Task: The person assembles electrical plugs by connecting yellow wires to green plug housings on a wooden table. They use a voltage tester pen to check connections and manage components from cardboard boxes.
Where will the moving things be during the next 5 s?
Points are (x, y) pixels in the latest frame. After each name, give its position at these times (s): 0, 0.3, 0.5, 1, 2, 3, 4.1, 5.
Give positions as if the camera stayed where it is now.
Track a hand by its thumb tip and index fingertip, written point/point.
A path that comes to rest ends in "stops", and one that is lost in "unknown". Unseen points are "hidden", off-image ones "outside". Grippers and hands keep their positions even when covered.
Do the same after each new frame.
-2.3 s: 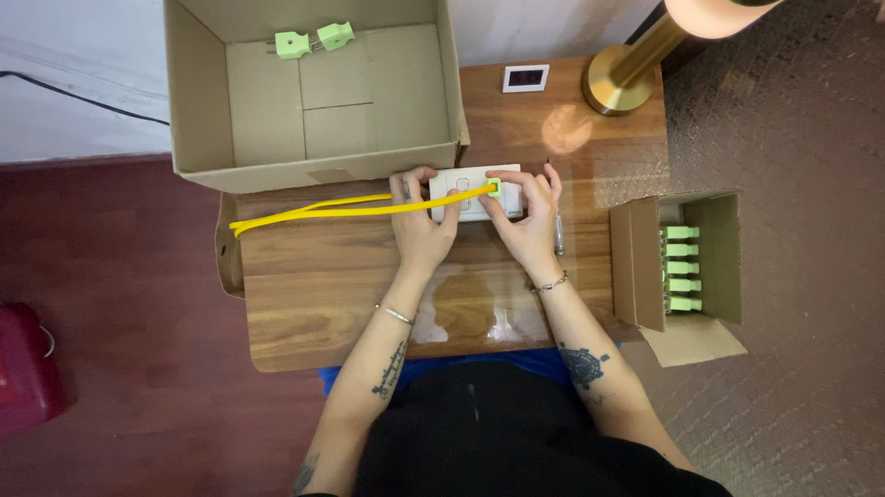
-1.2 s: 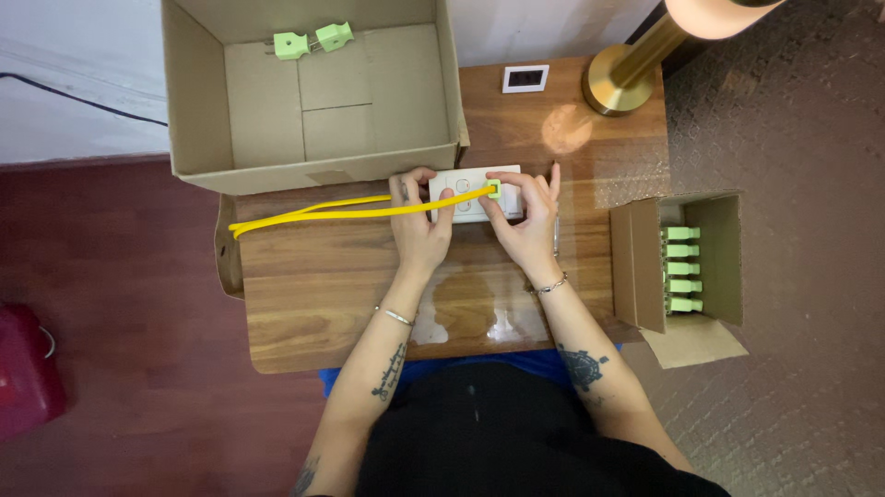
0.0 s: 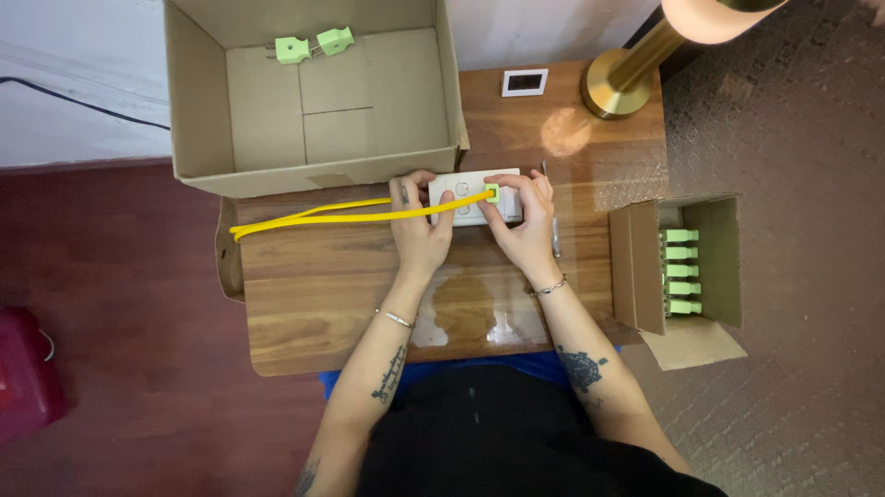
left hand: (450, 193)/(434, 180) (455, 197)/(434, 180) (482, 222)/(447, 177) (481, 229)/(459, 179) stops

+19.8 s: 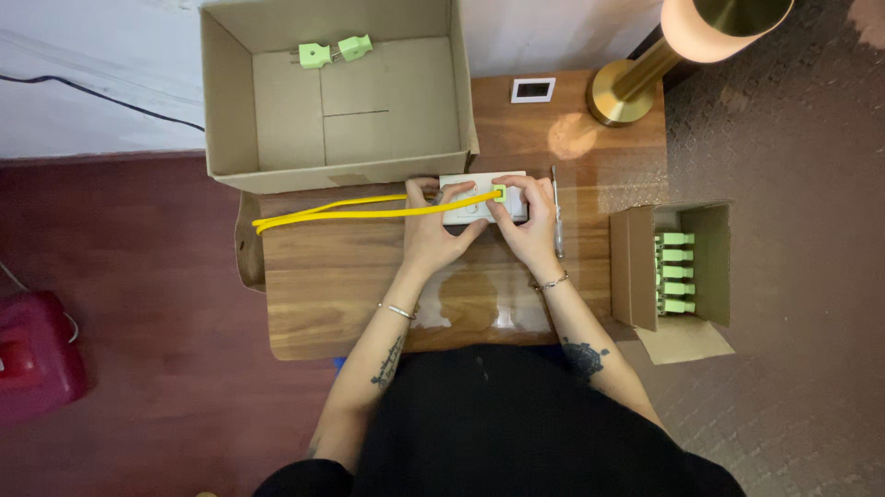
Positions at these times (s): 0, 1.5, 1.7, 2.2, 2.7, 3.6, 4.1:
left hand: (485, 226)/(472, 183) (484, 223)/(474, 186) (486, 225)/(478, 186) (470, 199)/(459, 175) (474, 202)/(455, 175) (492, 224)/(468, 177) (492, 223)/(469, 176)

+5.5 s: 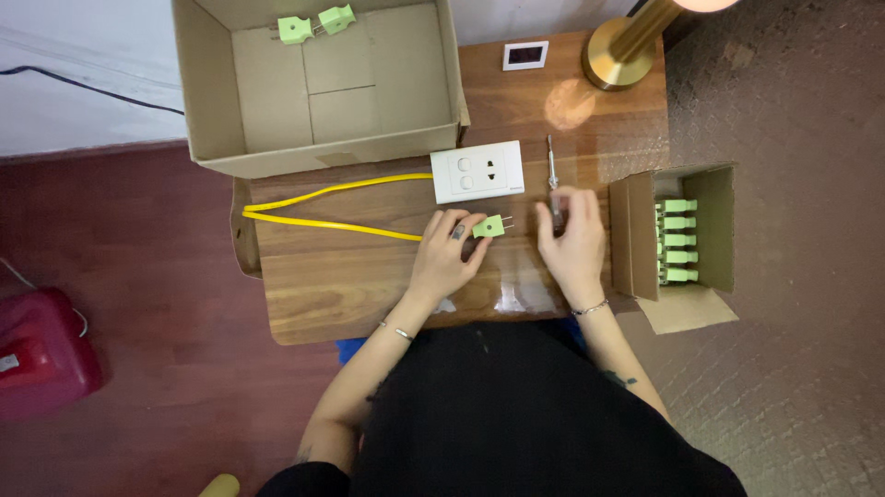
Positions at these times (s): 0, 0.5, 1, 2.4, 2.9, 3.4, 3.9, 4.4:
voltage tester pen: (553, 184) (551, 184) (561, 201) (505, 230) (496, 222) (495, 218) (495, 228) (498, 230)
right hand: (540, 207)/(553, 195) (549, 204)/(567, 208) (547, 200)/(564, 194) (487, 234)/(496, 227) (499, 229)/(481, 212) (500, 219)/(479, 216) (481, 240)/(488, 224) (480, 255)/(485, 214)

